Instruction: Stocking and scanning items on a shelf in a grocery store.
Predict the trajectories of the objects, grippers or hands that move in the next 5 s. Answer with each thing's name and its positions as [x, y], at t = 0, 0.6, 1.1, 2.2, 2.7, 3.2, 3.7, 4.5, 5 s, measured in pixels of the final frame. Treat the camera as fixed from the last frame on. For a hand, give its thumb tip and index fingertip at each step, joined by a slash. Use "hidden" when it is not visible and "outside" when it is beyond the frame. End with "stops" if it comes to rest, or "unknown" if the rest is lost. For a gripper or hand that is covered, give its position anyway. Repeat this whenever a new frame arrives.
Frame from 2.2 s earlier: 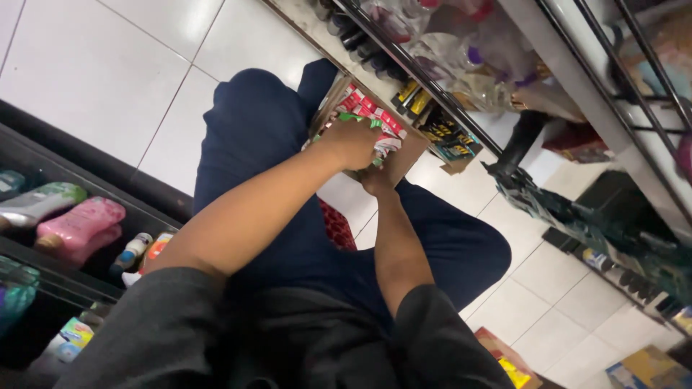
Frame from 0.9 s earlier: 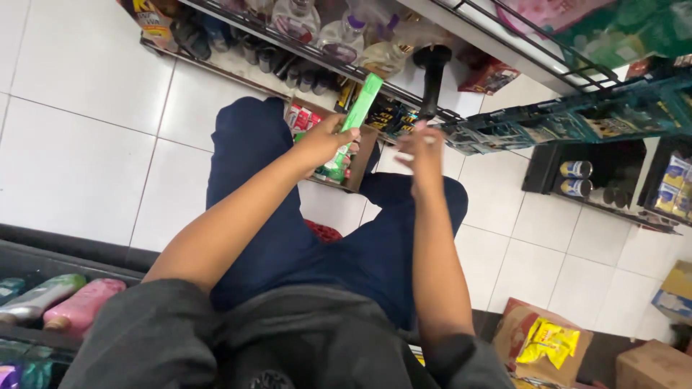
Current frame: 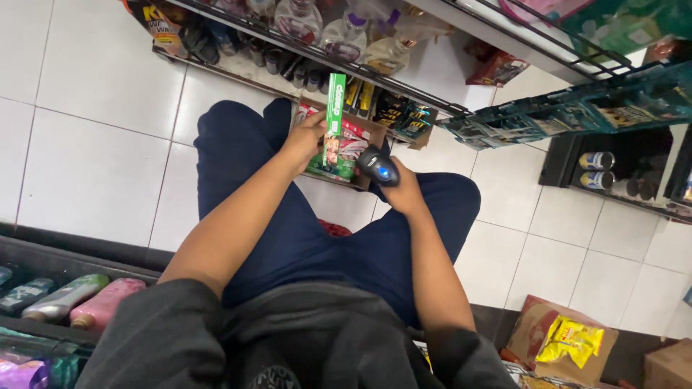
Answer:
green Closeup toothpaste box: [334, 119] [323, 122] [318, 120] [319, 127] [336, 126] [347, 131] [461, 161] hidden hidden
black handheld barcode scanner: [378, 169] [366, 177] [360, 183] [361, 183] [452, 70] [448, 63] [444, 66] [438, 70] [438, 70]
left hand: [326, 123]/[335, 113] [319, 125]/[321, 117] [328, 136]/[313, 119] [326, 135]/[315, 119] [328, 129]/[332, 119] [339, 133]/[340, 116] [427, 149]/[439, 99] outside outside
right hand: [379, 182]/[380, 166] [377, 190]/[367, 172] [375, 195]/[363, 176] [373, 194]/[363, 173] [441, 88]/[451, 86] [418, 100]/[442, 77] [409, 208]/[432, 178] outside outside

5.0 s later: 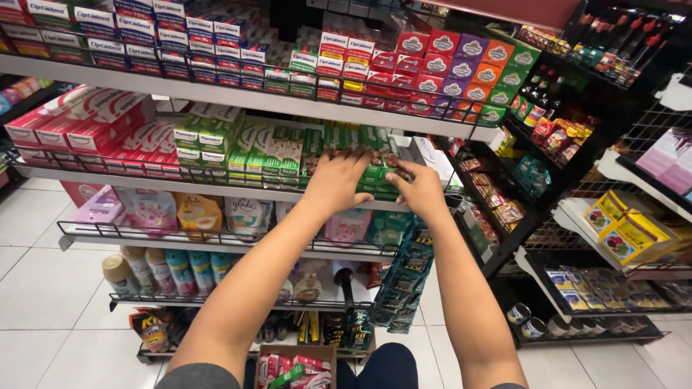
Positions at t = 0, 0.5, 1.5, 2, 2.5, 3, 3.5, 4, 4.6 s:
green Closeup toothpaste box: outside outside outside outside outside outside outside outside [280, 385]
left hand: [370, 200]/[370, 151] [369, 199]/[369, 152] [366, 200]/[369, 149] [366, 198]/[368, 149] [365, 199]/[368, 150] [371, 197]/[370, 147] [327, 341]/[320, 339] outside outside
right hand: [386, 177]/[390, 161] [387, 178]/[390, 159] [405, 185]/[392, 161] [404, 184]/[392, 161] [405, 184]/[391, 160] [406, 194]/[398, 164] [358, 323]/[347, 323] [339, 387]/[338, 385] outside/[329, 386]

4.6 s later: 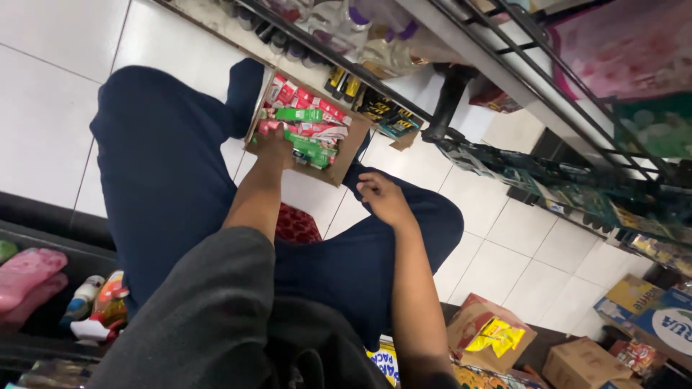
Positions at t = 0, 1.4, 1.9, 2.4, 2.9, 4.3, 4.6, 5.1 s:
black handheld barcode scanner: [449, 97] [457, 98] [416, 175] [369, 217] [369, 220] [474, 99] stops
green Closeup toothpaste box: [306, 149] [353, 181] [341, 149] [334, 140] [335, 143] [331, 145] [369, 155] [378, 159]
left hand: [287, 162]/[286, 134] [341, 121]/[349, 98] [339, 100]/[343, 103] [333, 97]/[331, 92] [336, 98]/[331, 90] [330, 99]/[332, 105] [364, 134]/[354, 123] [361, 168]/[364, 162]
right hand: [359, 187]/[361, 178] [449, 120]/[432, 120] [395, 186]/[399, 176] [385, 221]/[375, 209] [388, 224]/[376, 209] [405, 139]/[426, 129] [363, 183]/[371, 171] [380, 174]/[379, 174]

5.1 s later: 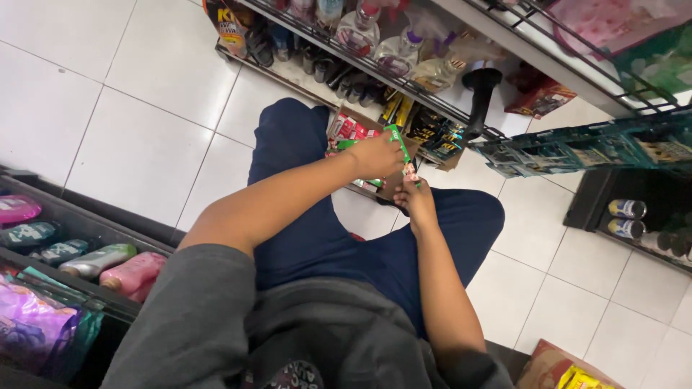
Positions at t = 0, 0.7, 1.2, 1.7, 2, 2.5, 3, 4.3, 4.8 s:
green Closeup toothpaste box: [402, 155] [443, 201] outside outside outside outside outside hidden hidden
left hand: [388, 169]/[392, 165] [414, 186]/[450, 177] outside outside outside outside outside [342, 176]/[342, 172] [333, 162]/[329, 159]
right hand: [407, 177]/[406, 179] [459, 236]/[457, 207] [655, 268]/outside outside outside outside outside [396, 195]/[398, 190] [389, 183]/[392, 178]

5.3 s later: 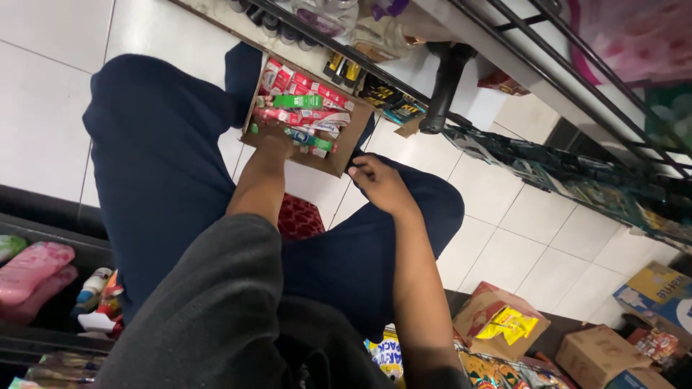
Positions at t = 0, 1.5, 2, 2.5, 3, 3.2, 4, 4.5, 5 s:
black handheld barcode scanner: [447, 84] [463, 75] [465, 122] [378, 174] stops
green Closeup toothpaste box: [297, 102] [349, 113] [352, 104] [357, 106] [355, 110] [353, 109] [353, 108] [351, 108] [347, 111]
left hand: [300, 149]/[284, 116] [316, 148]/[320, 120] [335, 143]/[325, 118] [340, 130]/[345, 123] [352, 134]/[343, 130] [346, 136]/[342, 124] [339, 147]/[337, 114] [337, 142]/[339, 115] [335, 132]/[338, 112]
right hand: [351, 171]/[355, 163] [457, 92]/[490, 99] [424, 156]/[470, 122] [380, 194]/[383, 157] [371, 189]/[381, 171] [373, 189]/[382, 171] [375, 189]/[386, 169] stops

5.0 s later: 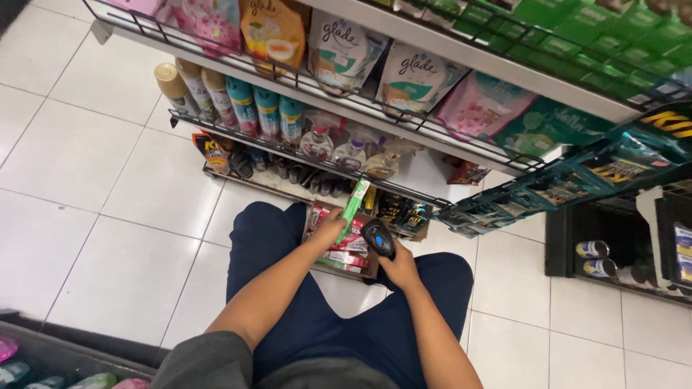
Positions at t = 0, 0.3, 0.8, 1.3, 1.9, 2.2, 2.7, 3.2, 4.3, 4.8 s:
black handheld barcode scanner: [378, 239] [378, 239] [376, 241] [377, 245] [384, 241] [386, 241] [407, 237] [433, 171] [411, 175] [411, 175]
green Closeup toothpaste box: [353, 209] [352, 207] [353, 208] [350, 223] [352, 227] [352, 228] [354, 227] [362, 231] [379, 235] [378, 236]
left hand: [345, 223]/[347, 212] [346, 221]/[345, 210] [348, 218]/[347, 213] [347, 235]/[345, 228] [344, 247]/[338, 234] [343, 246]/[337, 233] [344, 246]/[339, 233] [349, 242]/[347, 227] [359, 231]/[350, 203] [350, 230]/[356, 210]
right hand: [380, 258]/[385, 240] [380, 257]/[385, 238] [378, 258]/[384, 239] [381, 259]/[384, 245] [385, 252]/[391, 241] [388, 252]/[393, 242] [398, 245]/[410, 233] [423, 176]/[440, 171] [400, 260]/[407, 249] [400, 267]/[408, 259]

